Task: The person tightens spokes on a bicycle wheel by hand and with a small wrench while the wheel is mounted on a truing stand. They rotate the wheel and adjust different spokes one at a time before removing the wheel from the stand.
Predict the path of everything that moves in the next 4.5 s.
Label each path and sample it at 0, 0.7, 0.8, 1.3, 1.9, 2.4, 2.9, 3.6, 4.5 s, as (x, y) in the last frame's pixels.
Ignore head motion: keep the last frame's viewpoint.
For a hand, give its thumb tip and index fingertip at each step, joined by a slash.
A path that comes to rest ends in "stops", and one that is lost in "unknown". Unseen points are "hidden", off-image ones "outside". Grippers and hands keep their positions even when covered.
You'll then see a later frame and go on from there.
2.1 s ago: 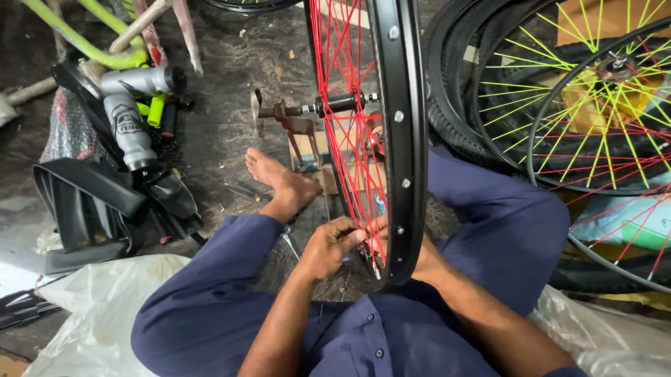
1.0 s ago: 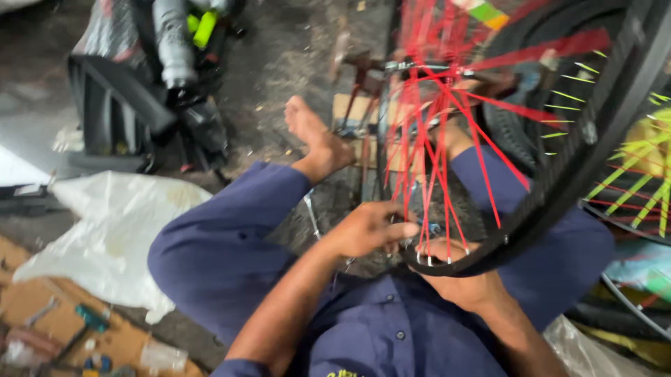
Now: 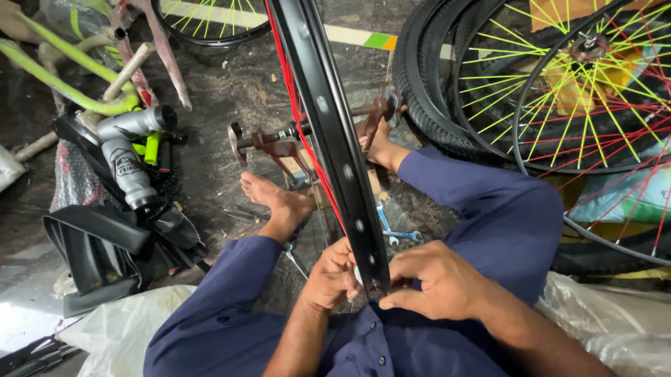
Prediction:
black bicycle wheel with red spokes: (330, 147) (381, 157) (358, 171) (385, 163) (388, 169) (372, 182) (371, 182) (383, 176) (389, 174)
small round metal spoke wrench: (358, 275) (365, 228) (356, 230) (385, 213) (391, 212) (383, 221) (384, 221) (386, 221) (380, 220)
left hand: (351, 280)/(367, 250) (339, 250)/(342, 240) (364, 291)/(351, 261) (351, 298)/(342, 273) (354, 298)/(346, 278) (323, 233)/(305, 202) (334, 286)/(360, 250) (358, 297)/(349, 274) (359, 308)/(349, 283)
right hand: (383, 300)/(388, 282) (358, 240)/(355, 232) (358, 236)/(354, 230) (384, 214)/(380, 203) (392, 215)/(385, 202) (399, 206)/(383, 201) (391, 221)/(383, 213) (386, 219)/(384, 216) (382, 220)/(377, 210)

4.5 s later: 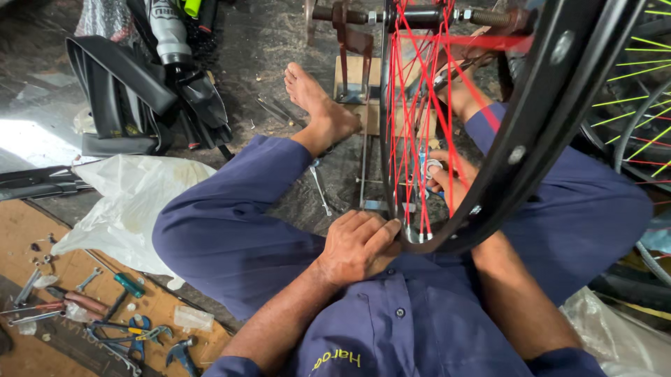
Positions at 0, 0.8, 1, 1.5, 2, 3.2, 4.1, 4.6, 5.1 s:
black bicycle wheel with red spokes: (493, 115) (480, 88) (479, 90) (483, 92) (493, 90) (490, 88) (463, 82) (491, 90) (461, 74)
small round metal spoke wrench: (432, 168) (416, 167) (418, 170) (410, 182) (410, 185) (404, 187) (410, 207) (405, 180) (399, 187)
left hand: (396, 249)/(398, 221) (408, 161)/(399, 148) (411, 162)/(404, 155) (406, 158)/(405, 146) (400, 138)/(406, 124) (405, 197)/(405, 174) (412, 219)/(422, 202) (407, 185)/(406, 170) (401, 195)/(401, 179)
right hand: (434, 168)/(432, 155) (423, 183)/(417, 169) (421, 186)/(417, 178) (403, 193)/(423, 177) (412, 191)/(414, 186) (421, 209)/(427, 197) (409, 232)/(415, 219) (418, 223)/(423, 224) (415, 226)/(418, 220)

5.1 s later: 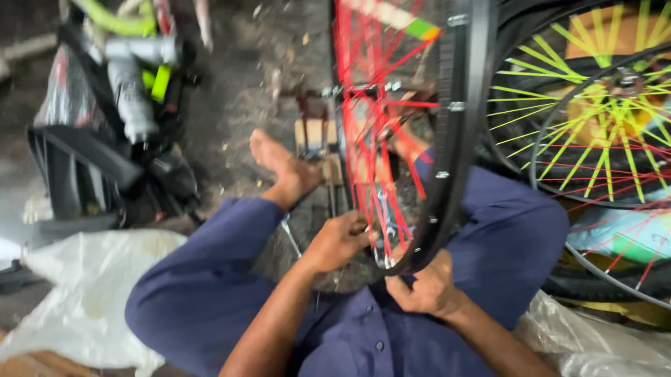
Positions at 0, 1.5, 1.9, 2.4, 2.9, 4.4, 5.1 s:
black bicycle wheel with red spokes: (409, 131) (436, 149) (421, 165) (432, 166) (434, 167) (437, 171) (441, 170)
small round metal spoke wrench: (371, 231) (371, 210) (402, 211) (399, 207) (401, 223) hidden hidden
left hand: (374, 238)/(372, 223) (393, 253)/(388, 233) (362, 299)/(365, 273) (360, 283)/(361, 256) (359, 285)/(360, 256) (367, 282)/(360, 256) (360, 284)/(363, 256)
right hand: (391, 265)/(393, 259) (372, 218)/(375, 207) (403, 207)/(401, 197) (401, 210)/(401, 198) (401, 202)/(393, 210) (387, 214)/(375, 215) (382, 217)/(372, 229)

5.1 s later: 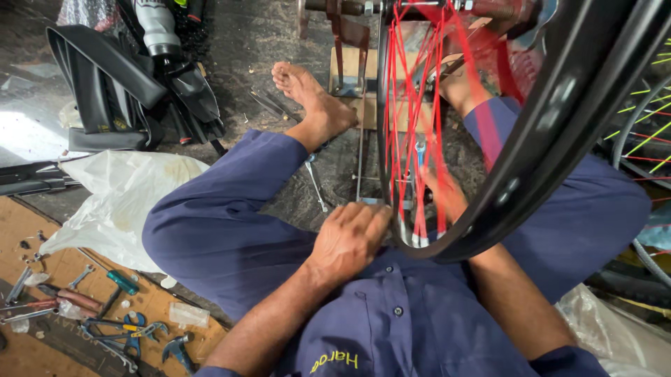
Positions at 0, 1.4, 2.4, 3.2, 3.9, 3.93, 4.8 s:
black bicycle wheel with red spokes: (508, 120) (505, 118) (486, 96) (485, 94) (492, 93) (494, 93) (490, 122)
small round metal spoke wrench: hidden hidden (404, 172) (403, 170) (401, 193) (405, 192) (411, 156)
left hand: (389, 242)/(395, 214) (388, 233)/(388, 202) (389, 154)/(382, 142) (401, 156)/(398, 147) (407, 208)/(416, 194) (411, 207)/(414, 191) (456, 274)/(434, 239)
right hand: (421, 171)/(408, 182) (424, 166)/(417, 170) (409, 173)/(403, 157) (399, 186)/(400, 175) (445, 167)/(444, 162) (443, 168)/(442, 163) (416, 154)/(418, 141)

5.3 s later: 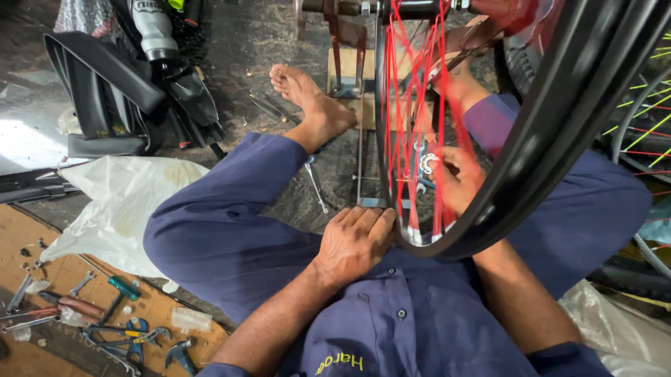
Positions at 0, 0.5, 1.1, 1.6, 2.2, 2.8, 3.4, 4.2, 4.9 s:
black bicycle wheel with red spokes: (498, 120) (504, 120) (509, 115) (507, 89) (502, 92) (502, 93) (495, 110) (497, 116) (502, 111)
small round metal spoke wrench: (429, 163) (427, 162) (414, 171) (417, 165) (411, 177) (408, 175) (447, 149) (436, 155) (441, 158)
left hand: (390, 235)/(391, 211) (401, 255)/(401, 229) (405, 251)/(398, 224) (409, 153)/(395, 121) (410, 159)/(403, 132) (407, 158)/(383, 125) (387, 225)/(393, 197) (392, 235)/(395, 205) (358, 167)/(353, 181)
right hand: (433, 165)/(434, 156) (430, 161)/(433, 151) (417, 171)/(416, 156) (409, 176)/(405, 158) (410, 188)/(401, 171) (404, 189)/(410, 174) (447, 156)/(451, 141) (442, 155)/(442, 144) (446, 158)/(445, 146)

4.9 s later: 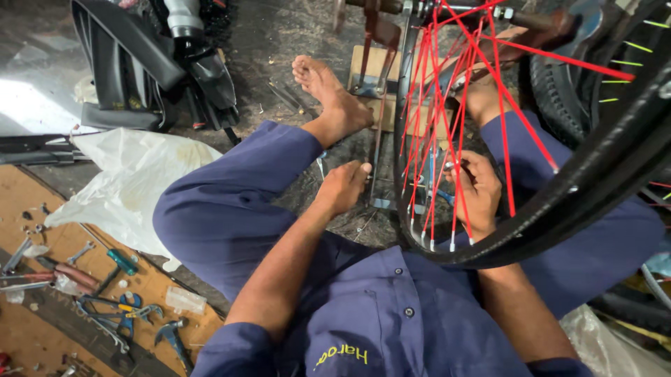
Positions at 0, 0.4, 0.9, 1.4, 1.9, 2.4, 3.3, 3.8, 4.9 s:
black bicycle wheel with red spokes: (519, 120) (519, 120) (511, 125) (510, 129) (510, 130) (503, 130) stops
left hand: (366, 166)/(360, 180) (370, 162)/(366, 163) (388, 228)/(395, 202) (398, 238)/(402, 210) (430, 265)/(416, 229) (380, 206)/(378, 201) (369, 193)/(376, 184) (437, 270)/(422, 232) (397, 241)/(399, 217)
right hand: (456, 165)/(456, 153) (450, 164)/(448, 151) (451, 164)/(450, 152) (446, 164)/(445, 151) (448, 161)/(447, 149) (441, 167)/(445, 157) (436, 164)/(440, 151) stops

